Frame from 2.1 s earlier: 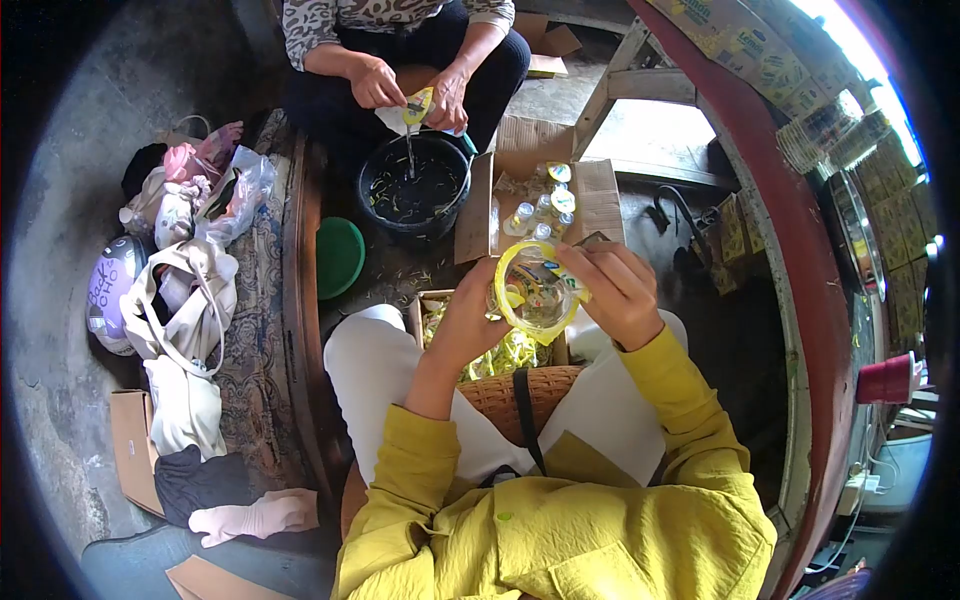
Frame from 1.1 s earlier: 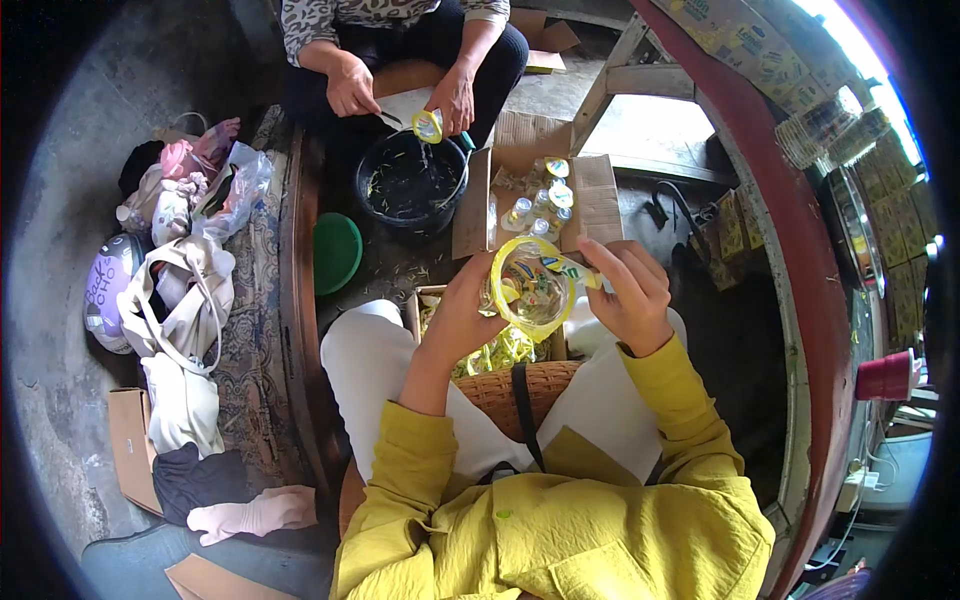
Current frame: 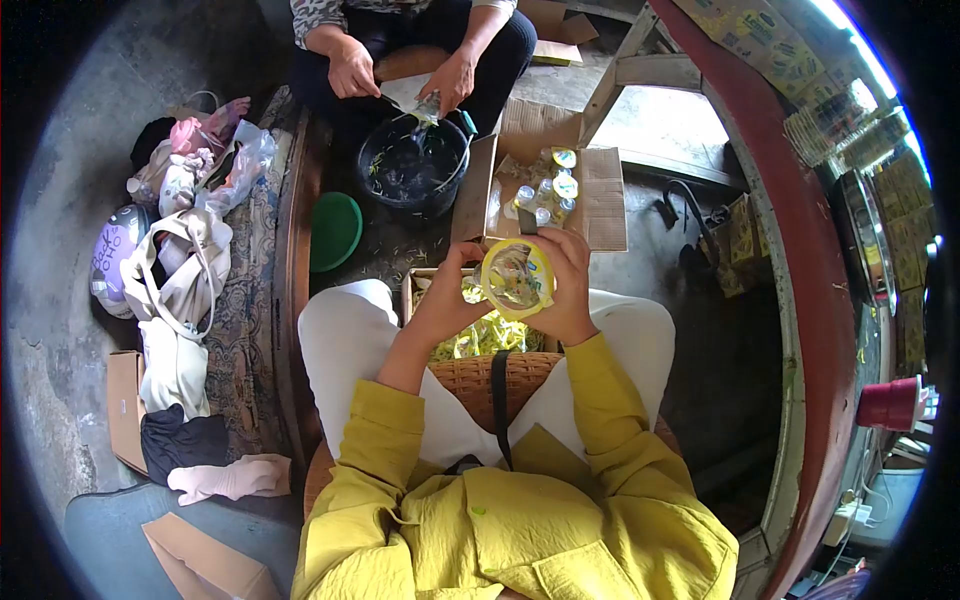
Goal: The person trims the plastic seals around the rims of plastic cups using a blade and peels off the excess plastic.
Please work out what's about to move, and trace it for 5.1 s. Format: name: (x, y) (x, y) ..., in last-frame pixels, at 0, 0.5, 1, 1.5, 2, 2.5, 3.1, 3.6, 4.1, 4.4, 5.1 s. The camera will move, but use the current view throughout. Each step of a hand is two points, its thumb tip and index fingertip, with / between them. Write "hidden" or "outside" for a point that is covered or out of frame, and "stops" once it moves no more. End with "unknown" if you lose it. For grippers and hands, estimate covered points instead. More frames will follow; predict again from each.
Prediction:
clear plastic cup with yellow rim: (516, 279) (507, 275) (516, 268) (537, 264) (514, 275) (528, 259) (506, 273) (497, 273) (498, 277) (502, 280) (494, 261)
small metal blade: (528, 223) (515, 230) hidden hidden hidden hidden (512, 237) (503, 240) (494, 243) (494, 243) hidden
left hand: (498, 302)/(481, 245) (489, 293)/(498, 269) (464, 269)/(462, 260) (460, 266)/(456, 256) (530, 322)/(515, 295) (481, 289)/(476, 273) (516, 276)/(507, 265) (506, 273)/(500, 264) (489, 266)/(489, 256) (494, 271)/(494, 265) (492, 264)/(490, 258)
right hand: (500, 300)/(527, 240) (500, 288)/(520, 246) (503, 284)/(529, 240) (517, 281)/(549, 234) (505, 290)/(523, 242) (518, 271)/(543, 232) (502, 280)/(515, 245) (495, 283)/(508, 251) (488, 288)/(503, 253) (488, 285)/(505, 252) (487, 279)/(505, 240)

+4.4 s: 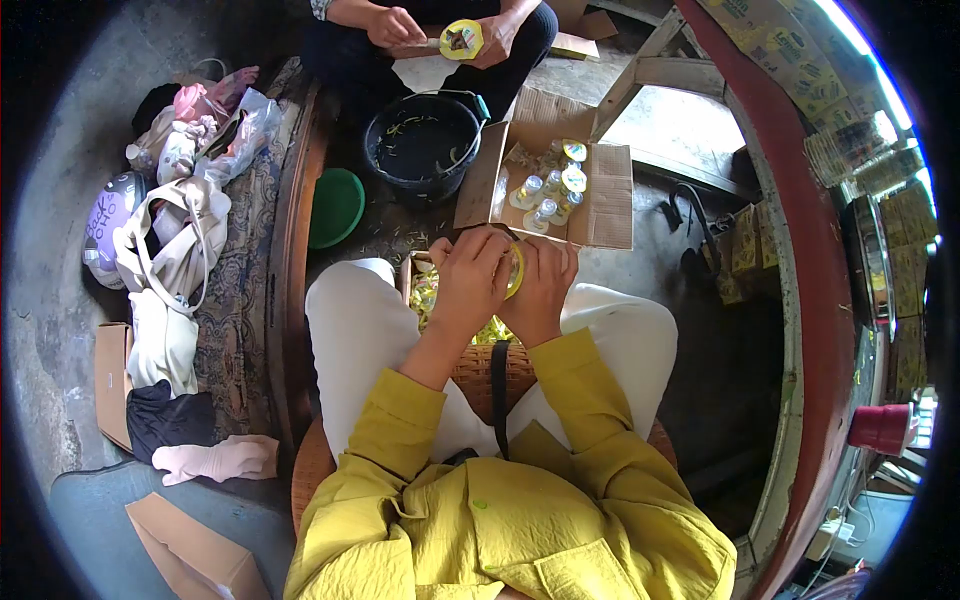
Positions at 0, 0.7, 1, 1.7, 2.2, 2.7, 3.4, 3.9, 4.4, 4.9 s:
clear plastic cup with yellow rim: (513, 270) (506, 249) (503, 260) (502, 259) (523, 241) (480, 254) (451, 245) (450, 244) (470, 251) (477, 258)
small metal blade: (507, 231) hidden hidden hidden hidden (524, 207) (511, 232) (505, 234) (490, 235) (495, 231)
left hand: (506, 260)/(507, 253) (504, 252)/(503, 246) (498, 253)/(499, 247) (495, 242)/(497, 239) (496, 278)/(451, 208) (511, 284)/(433, 224) (487, 269)/(411, 216) (488, 266)/(411, 212) (507, 277)/(442, 218) (510, 287)/(447, 219)
right hand: (497, 274)/(518, 241) (496, 268)/(518, 229) (490, 273)/(511, 237) (487, 275)/(511, 240) (494, 266)/(531, 224) (498, 270)/(522, 226) (550, 250)/(531, 230) (538, 256)/(522, 232) (527, 260)/(507, 233) (528, 249)/(512, 228)

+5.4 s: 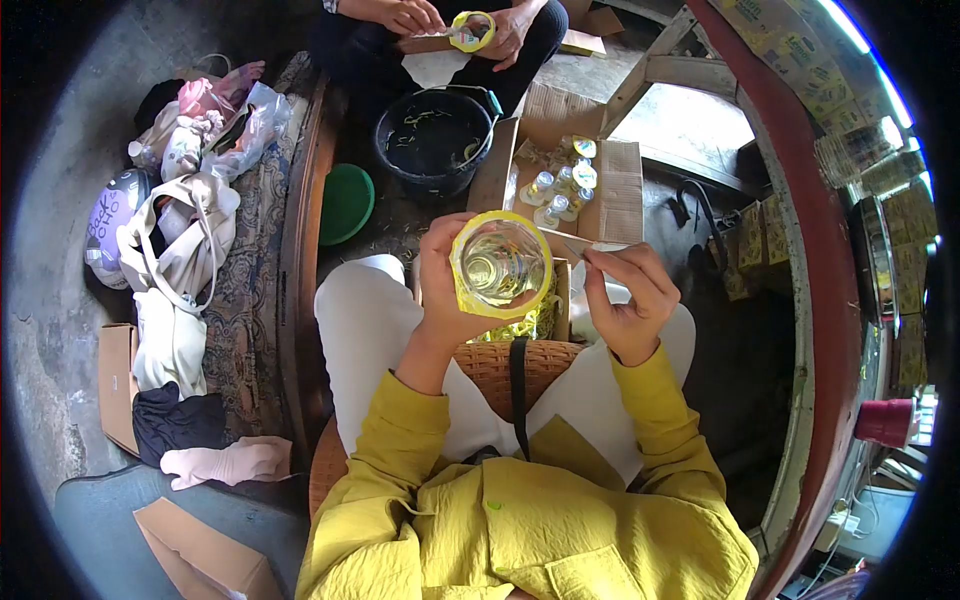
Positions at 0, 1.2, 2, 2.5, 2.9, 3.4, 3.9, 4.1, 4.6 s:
clear plastic cup with yellow rim: (499, 265) (503, 249) (504, 246) (509, 261) (515, 262) (507, 283) (503, 278) (492, 265) (485, 241)
small metal blade: (570, 240) (561, 240) (554, 236) (556, 256) (545, 249) (560, 270) (559, 239) (560, 215) (548, 246)
left hand: (537, 295)/(470, 223) (536, 278)/(473, 212) (536, 278)/(478, 209) (538, 289)/(478, 221) (544, 298)/(486, 222) (542, 312)/(476, 240) (539, 317)/(468, 233) (533, 305)/(454, 219) (531, 264)/(451, 209)
right hand: (594, 266)/(592, 252) (581, 267)/(576, 250) (579, 263)/(567, 243) (587, 269)/(577, 259) (578, 267)/(565, 252) (595, 293)/(583, 272) (583, 263)/(578, 240) (571, 240)/(572, 215) (551, 268)/(558, 250)

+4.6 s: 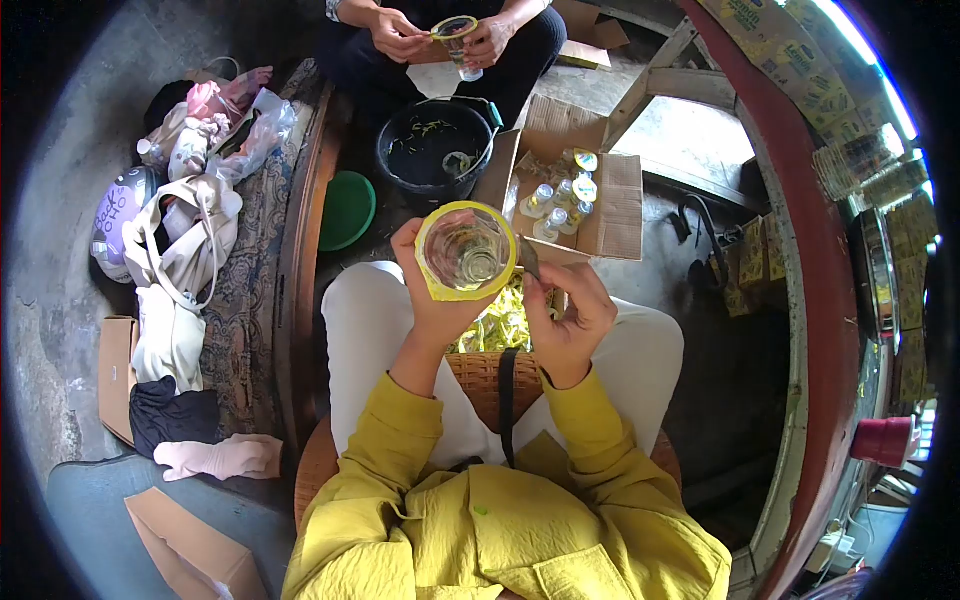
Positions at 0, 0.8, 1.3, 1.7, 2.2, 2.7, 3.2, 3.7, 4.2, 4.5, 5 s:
clear plastic cup with yellow rim: (466, 252) (483, 258) (488, 260) (489, 259) (489, 258) (487, 257) (501, 269) (499, 272) (508, 258) (499, 259) (504, 269)
small metal blade: (528, 258) (536, 253) (541, 248) (543, 247) (542, 247) (552, 252) (554, 247) (552, 247) (562, 242) (551, 247) (554, 248)
left hand: (513, 276)/(434, 220) (528, 287)/(448, 228) (526, 295)/(459, 225) (526, 294)/(462, 222) (528, 293)/(462, 222) (525, 293)/(462, 219) (533, 307)/(480, 227) (529, 313)/(490, 227) (531, 296)/(497, 221) (529, 294)/(487, 221) (531, 307)/(497, 237)
right hand: (531, 279)/(537, 262) (535, 273)/(542, 252) (540, 267)/(548, 246) (538, 266)/(549, 248) (536, 271)/(547, 252) (544, 277)/(557, 261) (548, 270)/(561, 255) (549, 271)/(559, 255) (555, 266)/(569, 248) (548, 274)/(557, 254) (552, 273)/(562, 254)

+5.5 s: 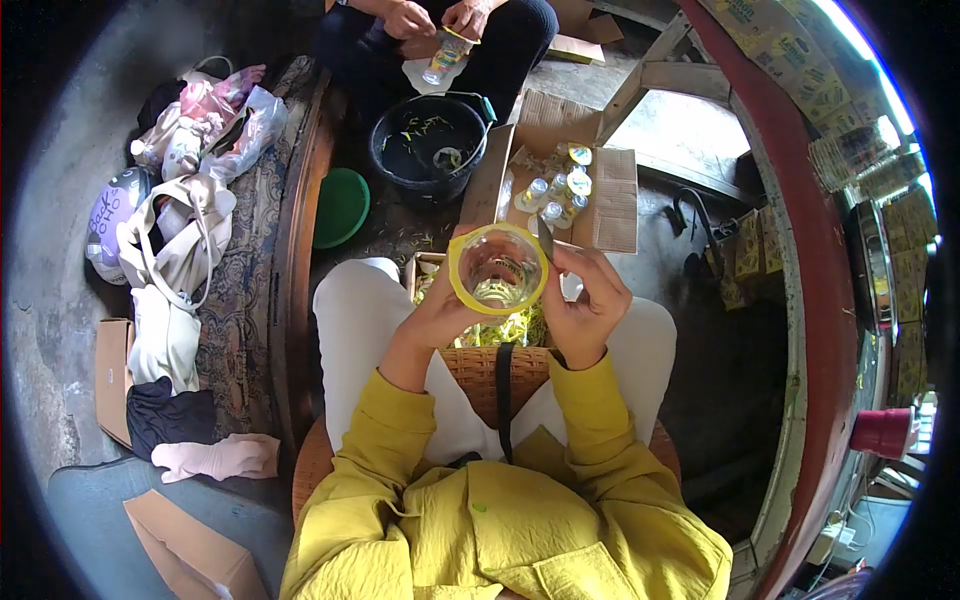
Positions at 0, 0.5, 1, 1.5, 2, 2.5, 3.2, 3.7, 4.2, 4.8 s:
clear plastic cup with yellow rim: (498, 270) (496, 266) (494, 249) (496, 251) (494, 268) (496, 268) (492, 242) (503, 262) (490, 243) (492, 239)
left hand: (513, 310)/(498, 232) (501, 296)/(504, 233) (519, 294)/(502, 219) (524, 291)/(505, 221) (510, 312)/(507, 239) (511, 313)/(507, 238) (522, 281)/(495, 217) (521, 307)/(511, 234) (512, 285)/(489, 219) (515, 282)/(488, 212)

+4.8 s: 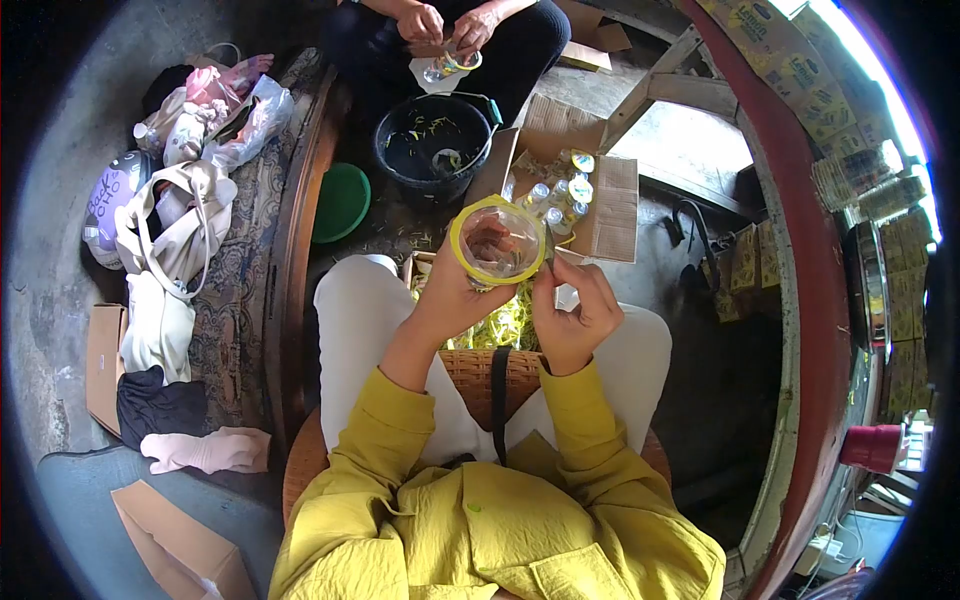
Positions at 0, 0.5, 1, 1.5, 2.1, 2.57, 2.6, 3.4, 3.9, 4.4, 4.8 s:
clear plastic cup with yellow rim: (498, 243) (509, 253) (504, 258) (493, 249) (503, 261) (501, 264) (500, 264) (504, 277) (495, 246) (502, 249) (510, 257)
left hand: (519, 286)/(495, 216) (522, 294)/(509, 231) (512, 305)/(510, 234) (503, 293)/(493, 224) (514, 307)/(508, 238) (508, 308)/(510, 240) (508, 307)/(509, 239) (519, 328)/(517, 251) (515, 291)/(492, 219) (531, 287)/(494, 212) (533, 298)/(509, 225)

